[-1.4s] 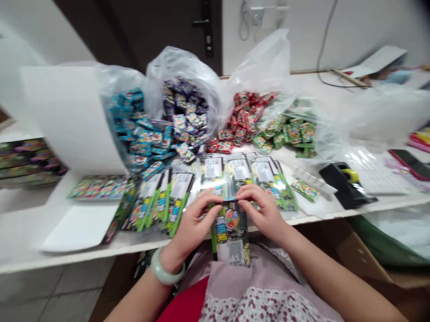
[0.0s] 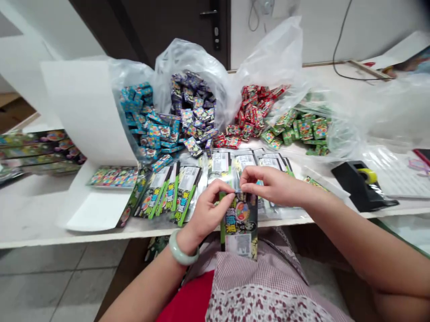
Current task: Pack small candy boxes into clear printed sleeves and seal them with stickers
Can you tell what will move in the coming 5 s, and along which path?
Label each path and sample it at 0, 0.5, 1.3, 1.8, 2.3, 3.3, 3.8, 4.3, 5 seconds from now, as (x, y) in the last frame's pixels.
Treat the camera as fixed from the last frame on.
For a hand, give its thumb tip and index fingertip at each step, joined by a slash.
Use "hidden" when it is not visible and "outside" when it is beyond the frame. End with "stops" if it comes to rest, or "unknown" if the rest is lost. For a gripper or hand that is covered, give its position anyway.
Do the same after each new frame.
clear sleeve with black and green print: (239, 225) (238, 226) (93, 175) (116, 182) (113, 176) stops
clear sleeve with black and green print: (245, 163) (245, 163) (245, 163) (245, 163) (245, 163) (246, 172) (234, 170) (212, 179) (223, 205)
left hand: (233, 195)/(234, 196) (235, 196)/(230, 194) (73, 189)/(80, 176) (103, 195)/(112, 180) (151, 180)/(149, 166) unknown
right hand: (243, 189)/(246, 192) (235, 188)/(239, 190) (240, 190)/(240, 189) (246, 188)/(245, 190) (248, 172)/(245, 160) (251, 141)/(252, 135) (244, 174)/(239, 177) (226, 175)/(225, 149) (230, 224)/(226, 215)

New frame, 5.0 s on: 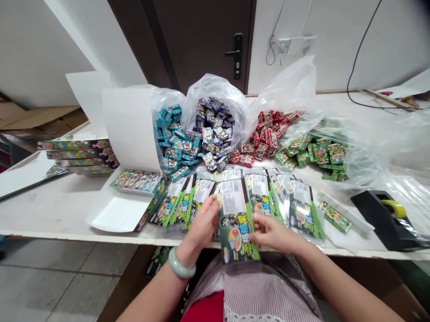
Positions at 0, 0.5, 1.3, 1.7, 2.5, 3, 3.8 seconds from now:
clear sleeve with black and green print: (237, 221) (250, 246) (248, 251) (246, 252) (254, 248) (253, 239) (257, 242)
left hand: (226, 202)/(226, 198) (241, 217)/(239, 200) (238, 213)/(239, 211) (238, 208)/(235, 208) (241, 212)/(247, 211) (239, 203)/(238, 203) (244, 203)/(244, 204)
right hand: (245, 241)/(241, 231) (265, 221)/(262, 199) (262, 216)/(265, 218) (256, 208)/(259, 215) (266, 217)/(263, 216) (352, 200)/(351, 199) (375, 200)/(373, 202)

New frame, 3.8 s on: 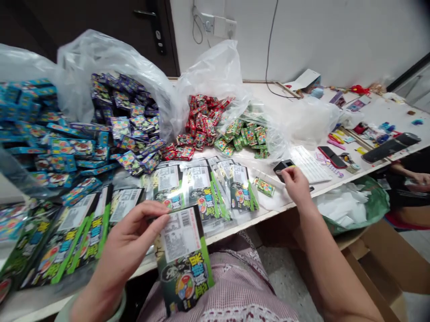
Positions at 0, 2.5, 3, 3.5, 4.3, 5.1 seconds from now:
clear sleeve with black and green print: (183, 259) hidden (141, 212) (171, 205) (167, 212) (167, 212)
small green candy box: hidden (238, 150) (189, 209) (193, 197) (197, 204) (194, 204)
right hand: (283, 171)/(283, 173) (237, 147)/(234, 141) (191, 211)/(183, 202) (192, 208)/(194, 178) (205, 217)/(184, 194) (194, 225)/(174, 186)

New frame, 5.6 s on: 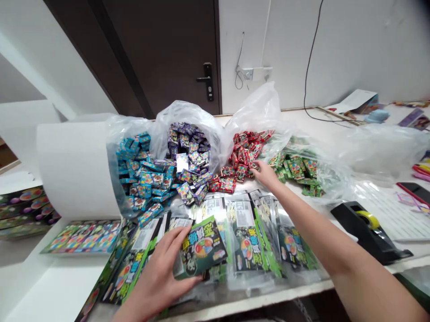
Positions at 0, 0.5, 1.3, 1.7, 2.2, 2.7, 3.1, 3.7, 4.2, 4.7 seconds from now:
clear sleeve with black and green print: (202, 246) (195, 246) (201, 264) (197, 277) (199, 283) (155, 274) (161, 249) (175, 256) (186, 266) (187, 267)
small red candy box: (252, 167) (251, 173) (243, 232) (236, 270) (234, 294) hidden hidden hidden hidden hidden
small purple candy box: hidden hidden hidden hidden hidden (207, 180) (208, 187) (233, 217) (231, 222) (220, 257)
left hand: (193, 270)/(190, 228) (187, 266)/(183, 227) (194, 293)/(188, 243) (194, 304)/(187, 251) (197, 314)/(186, 259) (154, 300)/(141, 253) (155, 275)/(151, 228) (172, 281)/(164, 237) (183, 296)/(176, 246) (186, 295)/(179, 243)
right hand: (250, 170)/(249, 167) (254, 175)/(253, 174) (250, 250)/(233, 218) (243, 279)/(219, 245) (226, 300)/(210, 260) (202, 180)/(207, 174) (210, 178)/(212, 175) (232, 202)/(235, 198) (234, 238)/(222, 212) (231, 268)/(206, 246)

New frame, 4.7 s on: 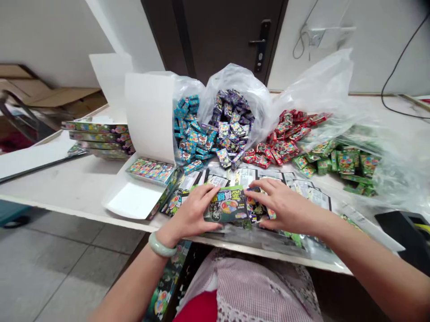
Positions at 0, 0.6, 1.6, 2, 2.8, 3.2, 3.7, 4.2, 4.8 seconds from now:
clear sleeve with black and green print: (226, 205) (215, 200) (195, 193) (214, 203) (235, 208) (236, 205) (254, 233) (256, 233) (258, 237)
small purple candy box: (255, 207) (239, 197) hidden hidden hidden hidden hidden hidden hidden
small blue candy box: hidden hidden (234, 166) (266, 195) (266, 211) (256, 197) (266, 202) (257, 200) (262, 207)
left hand: (221, 224)/(222, 186) (213, 223)/(209, 184) (193, 210)/(186, 180) (211, 220)/(207, 186) (227, 228)/(231, 189) (232, 223)/(231, 187) (245, 215)/(241, 197) (247, 219)/(246, 195) (253, 207)/(253, 206)
right hand: (262, 217)/(245, 194) (238, 201)/(229, 185) (241, 164)/(236, 159) (264, 191)/(262, 178) (272, 222)/(253, 200) (257, 217)/(253, 188) (280, 202)/(280, 190) (271, 212)/(270, 200) (269, 211)/(272, 211)

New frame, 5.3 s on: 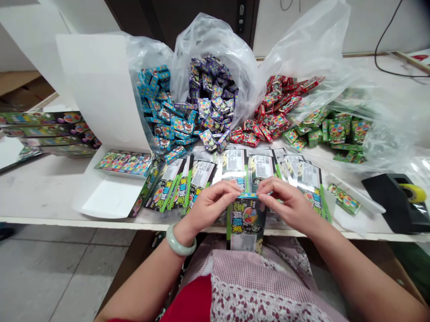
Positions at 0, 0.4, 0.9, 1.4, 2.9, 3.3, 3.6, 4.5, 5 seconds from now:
clear sleeve with black and green print: (246, 224) (253, 221) (256, 216) (258, 214) (233, 238) (104, 167) (115, 164) (123, 157) (123, 157)
small blue candy box: (248, 196) (248, 193) hidden hidden (249, 214) (133, 168) (141, 167) (141, 161) (141, 161)
left hand: (238, 197)/(240, 200) (237, 198)/(241, 194) (233, 187)/(235, 186) (235, 187)/(236, 185) (212, 234)/(217, 218) (95, 174)/(105, 164) (125, 179)/(132, 165) (244, 205)/(244, 178) (242, 202)/(242, 176)
right hand: (259, 198)/(260, 202) (260, 200)/(257, 199) (353, 180)/(351, 177) (376, 185)/(370, 187) (247, 204)/(246, 206) (243, 195)/(240, 196) (253, 188)/(249, 189) (260, 166)/(260, 152) (296, 186)/(297, 163)

